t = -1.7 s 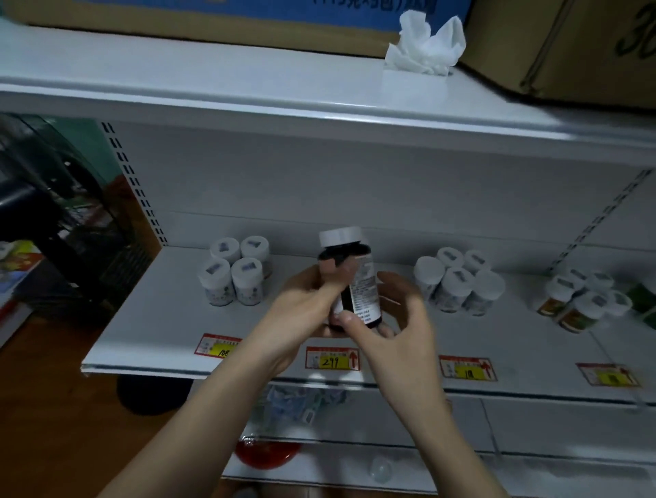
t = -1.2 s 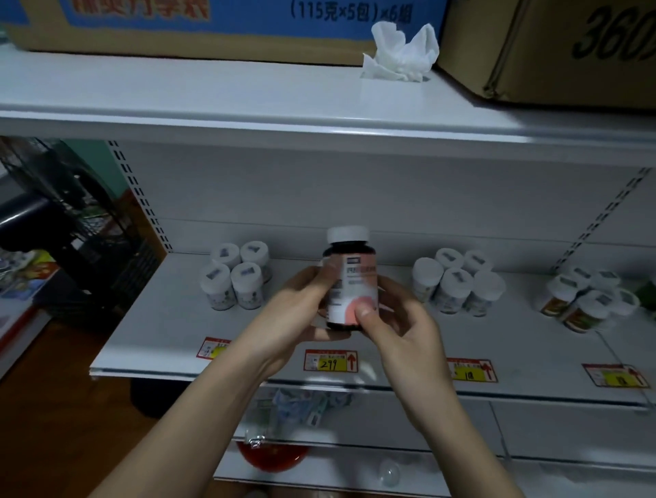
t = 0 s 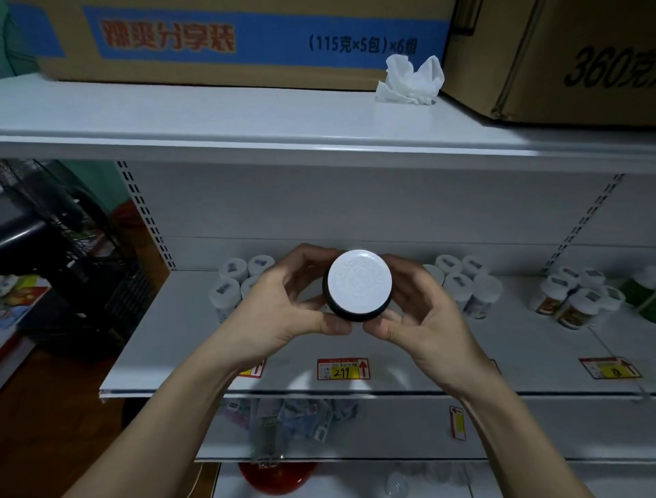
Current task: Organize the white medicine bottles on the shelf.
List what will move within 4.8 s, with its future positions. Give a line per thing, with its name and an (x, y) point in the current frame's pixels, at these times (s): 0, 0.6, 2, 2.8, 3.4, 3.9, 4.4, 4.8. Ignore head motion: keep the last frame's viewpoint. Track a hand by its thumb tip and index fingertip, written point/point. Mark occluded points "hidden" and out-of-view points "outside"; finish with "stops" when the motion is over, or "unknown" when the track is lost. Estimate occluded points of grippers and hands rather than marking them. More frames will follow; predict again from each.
dark bottle with white cap and pink label: (358, 285) (351, 284) (341, 292) (300, 257) (321, 266) (327, 266) stops
dark bottle with white cap and pink label: hidden hidden hidden (357, 271) (357, 271) (357, 271) (361, 274) (367, 251)
left hand: (340, 337)/(341, 276) (343, 273)/(346, 245) (331, 319)/(328, 260) (308, 269)/(294, 247) (323, 289)/(321, 261) (312, 234)/(318, 220) (362, 273)/(363, 247) (365, 243)/(362, 221)
right hand: (364, 330)/(371, 271) (367, 283)/(375, 235) (353, 316)/(358, 261) (364, 326)/(372, 303) stops

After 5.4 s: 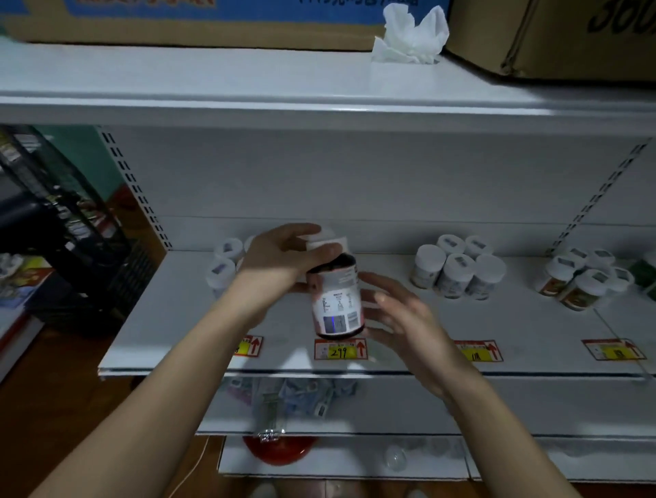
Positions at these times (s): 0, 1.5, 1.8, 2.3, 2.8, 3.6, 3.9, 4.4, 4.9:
dark bottle with white cap and pink label: (334, 286) (332, 298) (329, 287) (328, 284) (332, 291) (329, 280) (323, 269) (326, 290) (289, 294)
left hand: (334, 245)/(323, 227) (336, 303)/(329, 283) (319, 288)/(309, 272) (332, 277)/(330, 269) (330, 277)/(343, 280) (321, 341)/(324, 249) (312, 296)/(307, 221) (310, 247)/(311, 294) (278, 261)/(280, 248)
right hand: (374, 296)/(359, 278) (338, 338)/(368, 292) (352, 309)/(339, 289) (328, 322)/(360, 276) (326, 330)/(358, 281) (340, 320)/(351, 260) (338, 296)/(354, 224) (350, 234)/(335, 313) (296, 259)/(291, 251)

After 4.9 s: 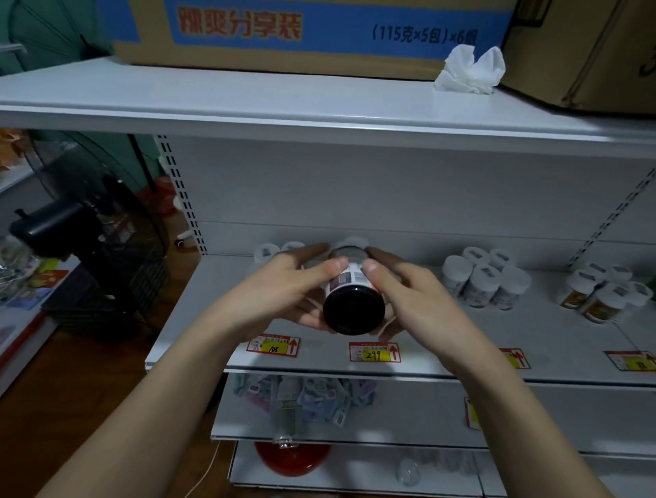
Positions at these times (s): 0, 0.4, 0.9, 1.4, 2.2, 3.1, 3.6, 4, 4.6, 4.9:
dark bottle with white cap and pink label: (353, 292) (350, 260) (375, 289) (395, 221) (392, 267) stops
white medicine bottle with gold-trimmed label: (455, 275) (455, 275) (455, 275) (455, 275) (455, 275) (455, 275) (455, 275) (455, 275) (456, 274) (475, 293)
left hand: (344, 261)/(336, 251) (338, 285)/(333, 226) (380, 281)/(374, 256) (408, 219)/(400, 190) (401, 264)/(402, 248) (426, 275)/(419, 265) (477, 293)/(469, 297) (460, 289)/(434, 271) (462, 273)/(449, 261) (472, 281)/(465, 281)
right hand: (363, 260)/(352, 254) (356, 287)/(366, 224) (399, 300)/(398, 272) (409, 311)/(406, 298) (409, 311)/(407, 293) (435, 287)/(438, 300) (522, 306)/(536, 321) (524, 322)/(526, 313) (521, 328)/(524, 313) (526, 332)/(521, 317)

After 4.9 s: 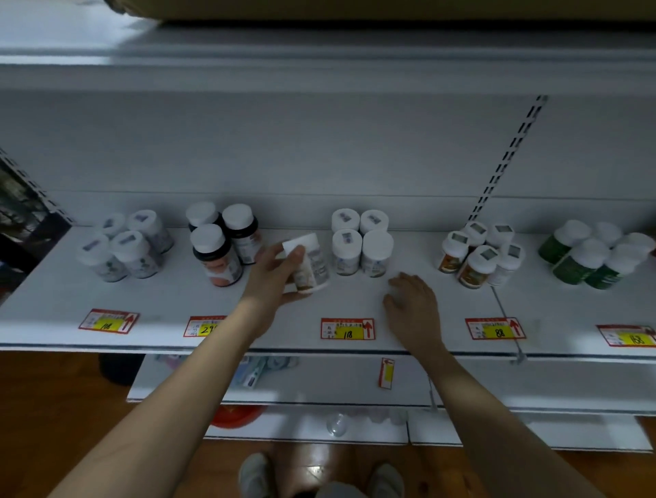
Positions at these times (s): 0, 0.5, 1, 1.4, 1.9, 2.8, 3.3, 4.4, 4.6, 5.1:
white medicine bottle with gold-trimmed label: (306, 263) (352, 320) (359, 315) (348, 314) (348, 306) (347, 287) (358, 293) (367, 295) (372, 294) (367, 280)
left hand: (300, 250)/(301, 249) (346, 301)/(348, 289) (346, 307)/(347, 285) (338, 307)/(337, 293) (331, 304)/(329, 304) (349, 291)/(351, 277) (362, 295)/(364, 284) (349, 340)/(358, 266) (357, 340)/(363, 259) (358, 266)/(355, 212)
right hand: (389, 299)/(392, 283) (377, 321)/(361, 299) (383, 320)/(358, 297) (370, 320)/(343, 300) (349, 323)/(358, 289) (352, 315)/(383, 264) (351, 325)/(386, 279) (373, 325)/(391, 273) (374, 322)/(396, 271) (389, 271)/(381, 227)

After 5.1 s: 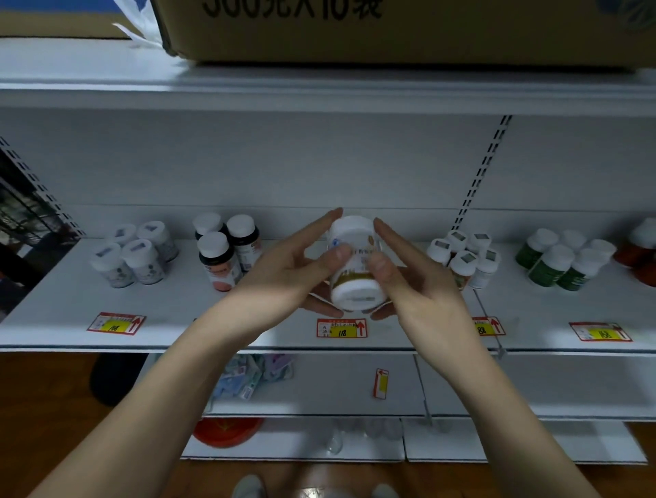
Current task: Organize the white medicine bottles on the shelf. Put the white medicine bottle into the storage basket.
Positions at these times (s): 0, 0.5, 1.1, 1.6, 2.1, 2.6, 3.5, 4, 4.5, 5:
white medicine bottle with gold-trimmed label: (356, 263) (361, 272) (343, 286) (328, 286) (319, 276) (414, 286) outside outside hidden outside
left hand: (349, 249)/(346, 210) (357, 231)/(357, 284) (344, 296)/(341, 250) (331, 294)/(324, 259) (326, 290)/(316, 257) (420, 295)/(416, 258) outside outside unknown
right hand: (373, 252)/(367, 221) (378, 221)/(367, 290) (350, 304)/(356, 259) (348, 298)/(356, 263) (381, 291)/(384, 273) (447, 305)/(447, 288) outside outside unknown

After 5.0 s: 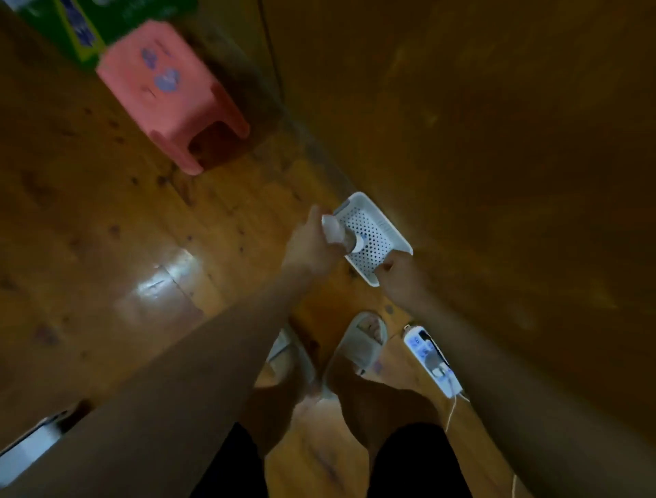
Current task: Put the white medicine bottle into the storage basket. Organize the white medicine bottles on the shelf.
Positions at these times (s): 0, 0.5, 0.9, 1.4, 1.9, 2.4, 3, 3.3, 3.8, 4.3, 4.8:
left hand: (348, 239)/(327, 215) (347, 233)/(348, 215) (330, 248)/(330, 229) outside unknown
right hand: (377, 268)/(386, 277) (361, 232)/(365, 236) (368, 245)/(373, 252) (137, 492)/outside unknown

